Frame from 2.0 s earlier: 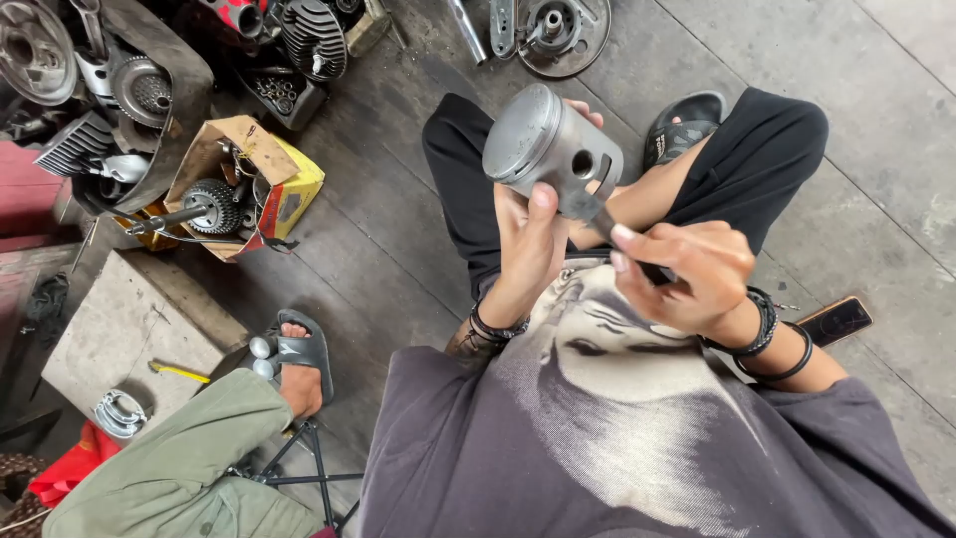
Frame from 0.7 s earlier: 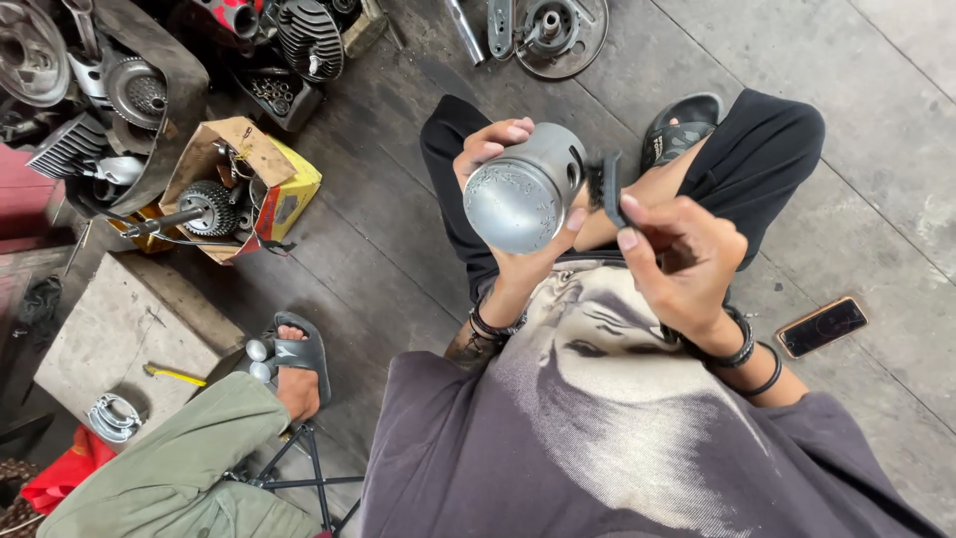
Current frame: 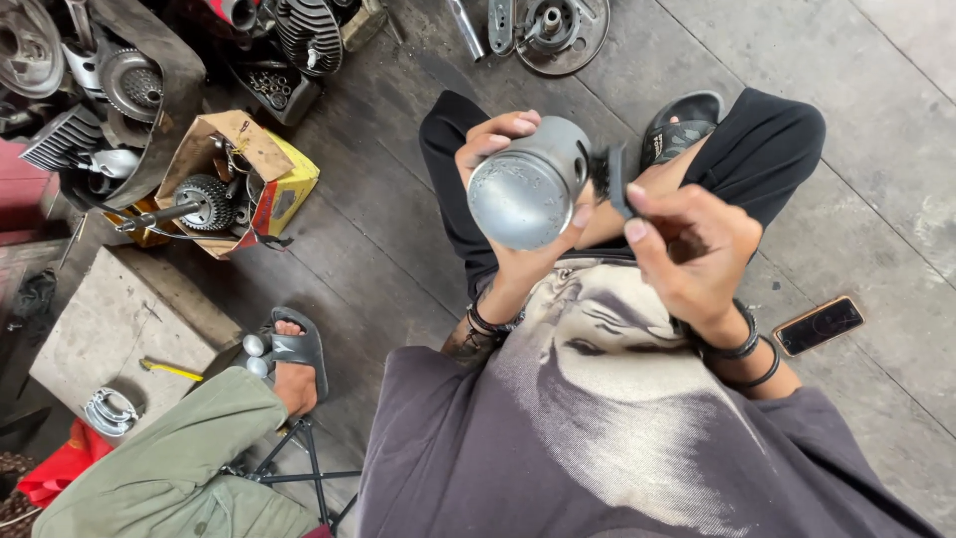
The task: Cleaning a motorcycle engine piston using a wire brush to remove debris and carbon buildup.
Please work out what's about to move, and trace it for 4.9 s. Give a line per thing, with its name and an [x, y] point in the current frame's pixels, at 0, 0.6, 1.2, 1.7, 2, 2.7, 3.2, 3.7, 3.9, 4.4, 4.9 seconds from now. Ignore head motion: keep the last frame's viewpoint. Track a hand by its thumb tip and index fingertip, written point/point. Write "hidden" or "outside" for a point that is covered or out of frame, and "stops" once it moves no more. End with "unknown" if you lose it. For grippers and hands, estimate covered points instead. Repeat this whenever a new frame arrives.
silver engine piston: [530, 182] [533, 187] [521, 173] [540, 174] [538, 173] [552, 174] [629, 199] [662, 194] [657, 201] [646, 234] [659, 290]
black-handled wire brush: [624, 202] [628, 196] [633, 213] [712, 188] [668, 191] [836, 105] [720, 200] [751, 199] [709, 241] [680, 312] [765, 319]
left hand: [603, 205]/[510, 150] [604, 207]/[515, 155] [595, 191]/[500, 134] [590, 206]/[520, 122] [572, 209]/[522, 115] [478, 140]/[579, 96] [590, 148]/[668, 175] [633, 137]/[702, 120] [634, 147]/[699, 129] [615, 183]/[684, 160] [636, 243]/[706, 214]
right hand: [634, 217]/[635, 198] [640, 207]/[638, 191] [638, 225]/[638, 204] [722, 194]/[726, 184] [680, 196]/[684, 194] [855, 135]/[855, 100] [751, 209]/[741, 193] [802, 207]/[779, 202] [758, 251]/[733, 243] [727, 319]/[702, 310] [785, 338]/[792, 320]

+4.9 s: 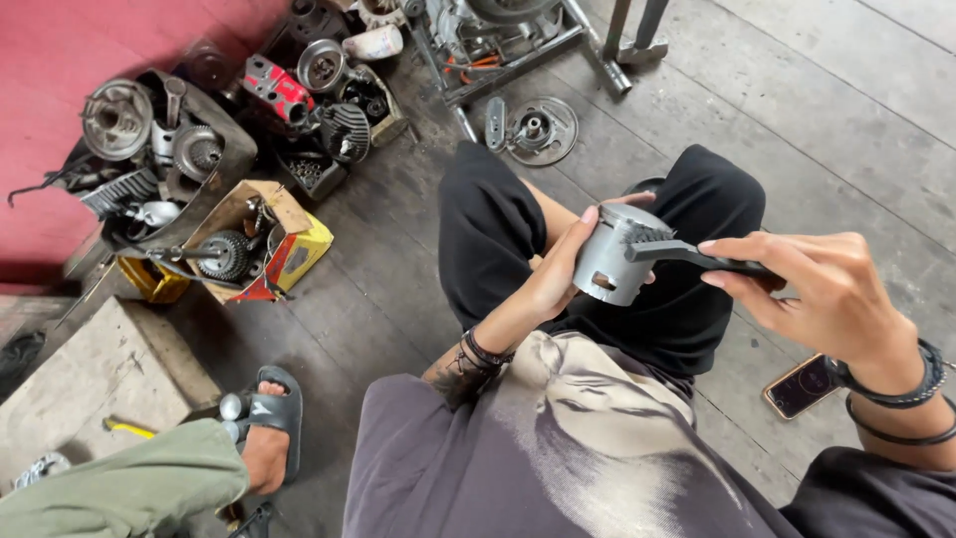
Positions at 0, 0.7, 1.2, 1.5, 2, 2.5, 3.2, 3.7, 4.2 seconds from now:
silver engine piston: [620, 254] [596, 197] [588, 83] [581, 101] [581, 123] [580, 134] [592, 177] [580, 181] [585, 145]
black-handled wire brush: [699, 257] [653, 211] [657, 60] [655, 101] [638, 140] [644, 140] [665, 166] [628, 188] [620, 160]
left hand: [598, 208]/[648, 195] [558, 152]/[610, 143] [565, 39]/[605, 29] [565, 69]/[596, 50] [563, 106]/[587, 100] [557, 115]/[583, 101] [577, 164]/[597, 154] [572, 171]/[591, 158] [575, 104]/[615, 122]
right hand: [717, 274]/[717, 250] [684, 217]/[672, 203] [668, 73]/[666, 58] [666, 112]/[662, 98] [659, 142]/[657, 128] [661, 144]/[662, 134] [678, 168]/[699, 165] [658, 191]/[655, 184] [644, 153]/[649, 166]

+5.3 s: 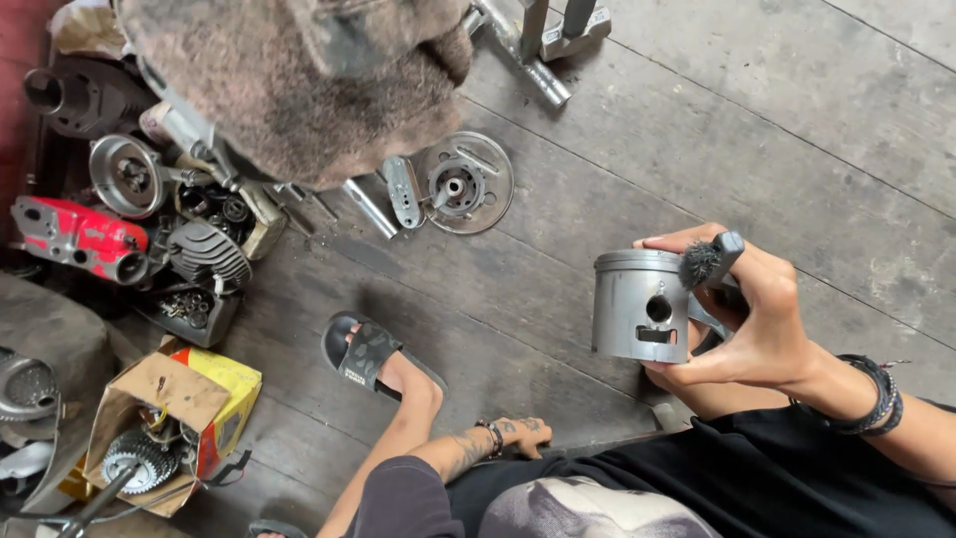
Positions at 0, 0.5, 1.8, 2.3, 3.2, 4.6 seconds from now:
silver engine piston: [641, 305] [634, 289] [561, 400] [617, 427] [581, 460] [599, 491]
black-handled wire brush: [717, 269] [708, 255] [643, 399] [662, 465] [664, 420] [638, 482]
left hand: [539, 460]/[547, 446] [517, 446]/[522, 432] [509, 391]/[596, 294] [586, 406]/[650, 319] [556, 439]/[623, 351] [589, 507]/[650, 409]
right hand: [650, 355]/[653, 253] [646, 339]/[651, 240] [650, 397]/[703, 417] [665, 467]/[728, 476] [670, 433]/[723, 437] [642, 447]/[747, 502]

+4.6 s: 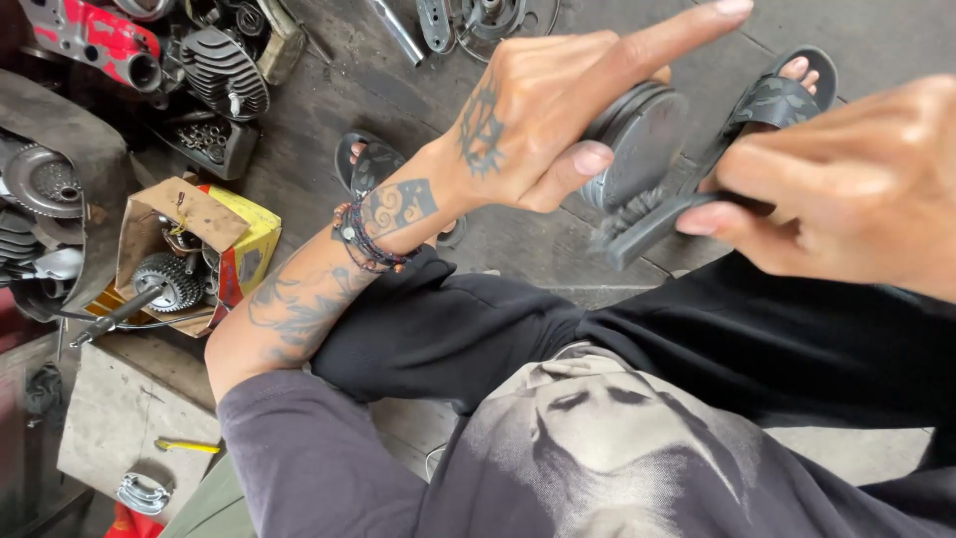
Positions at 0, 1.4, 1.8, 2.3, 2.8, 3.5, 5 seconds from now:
silver engine piston: [627, 146] [638, 170] [643, 164] [646, 171] [656, 163] [640, 174] outside
black-handled wire brush: [672, 218] [675, 231] [729, 154] [733, 151] [696, 211] [672, 228] outside
left hand: [613, 154]/[705, 20] [629, 163]/[718, 72] [630, 145]/[688, 92] [640, 163]/[707, 83] [672, 205]/[719, 79] [646, 182]/[709, 56] outside
right hand: [682, 172]/[808, 218] [690, 202]/[753, 204] [739, 165]/[770, 153] [749, 150]/[780, 138] [700, 202]/[760, 188] [690, 196]/[761, 200] outside

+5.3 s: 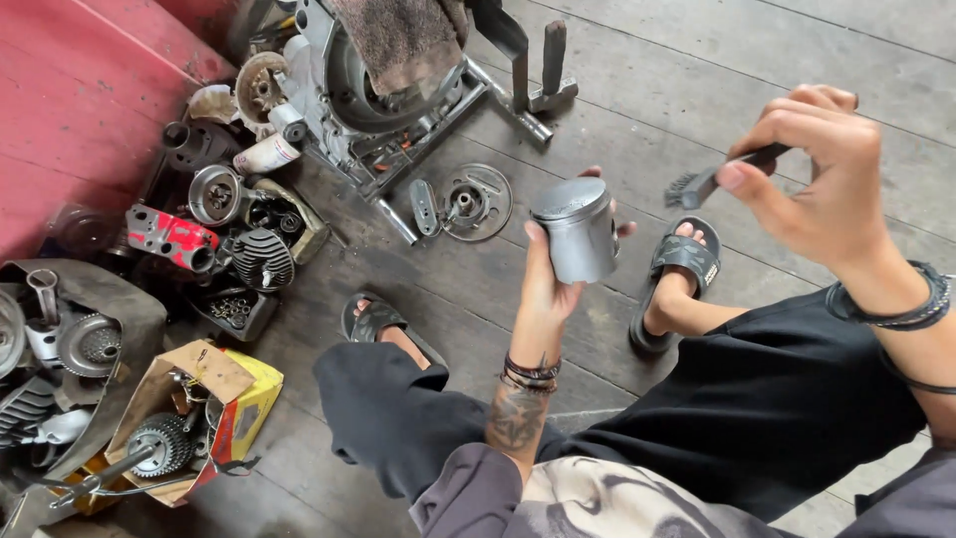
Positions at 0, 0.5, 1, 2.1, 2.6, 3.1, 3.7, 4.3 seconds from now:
silver engine piston: [577, 230] [564, 256] [575, 253] [584, 260] [572, 270] stops
black-handled wire brush: [724, 172] [654, 204] [650, 238] [657, 218] [660, 206] [662, 211] [655, 235] [663, 240]
left hand: [526, 222]/[592, 172] [516, 273]/[523, 189] [522, 259]/[534, 190] [568, 277]/[569, 208] [522, 264]/[533, 198] [527, 278]/[536, 203] [515, 279]/[542, 196] [525, 281]/[537, 202]
right hand: [710, 171]/[740, 172] [613, 228]/[666, 221] [614, 262]/[669, 250] [622, 241]/[678, 230] [626, 223]/[684, 216] [632, 227]/[689, 224] [616, 264]/[673, 245] [638, 258]/[678, 246]

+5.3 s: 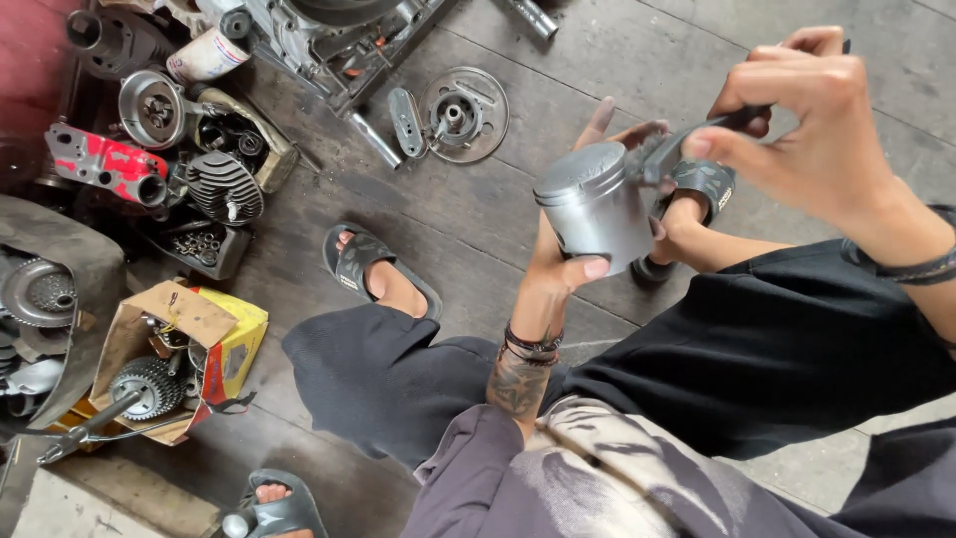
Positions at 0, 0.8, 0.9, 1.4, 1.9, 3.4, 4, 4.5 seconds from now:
silver engine piston: [595, 209] [588, 240] [596, 220] [599, 198] [594, 195] [597, 189] [597, 217] [583, 221]
black-handled wire brush: [708, 127] [698, 173] [697, 176] [682, 199] [690, 184] [717, 126] [720, 123] [704, 185]
left hand: [603, 266]/[607, 99] [616, 311]/[695, 160] [603, 292]/[628, 110] [620, 275]/[599, 100] [624, 262]/[601, 104] [660, 260]/[587, 134] [590, 268]/[589, 115] [508, 247]/[520, 121]
right hand: [678, 146]/[726, 144] [671, 202]/[717, 189] [662, 212]/[718, 189] [651, 240]/[710, 202] [663, 218]/[720, 196] [696, 147]/[763, 119] [694, 139]/[750, 112] [664, 225]/[722, 188]

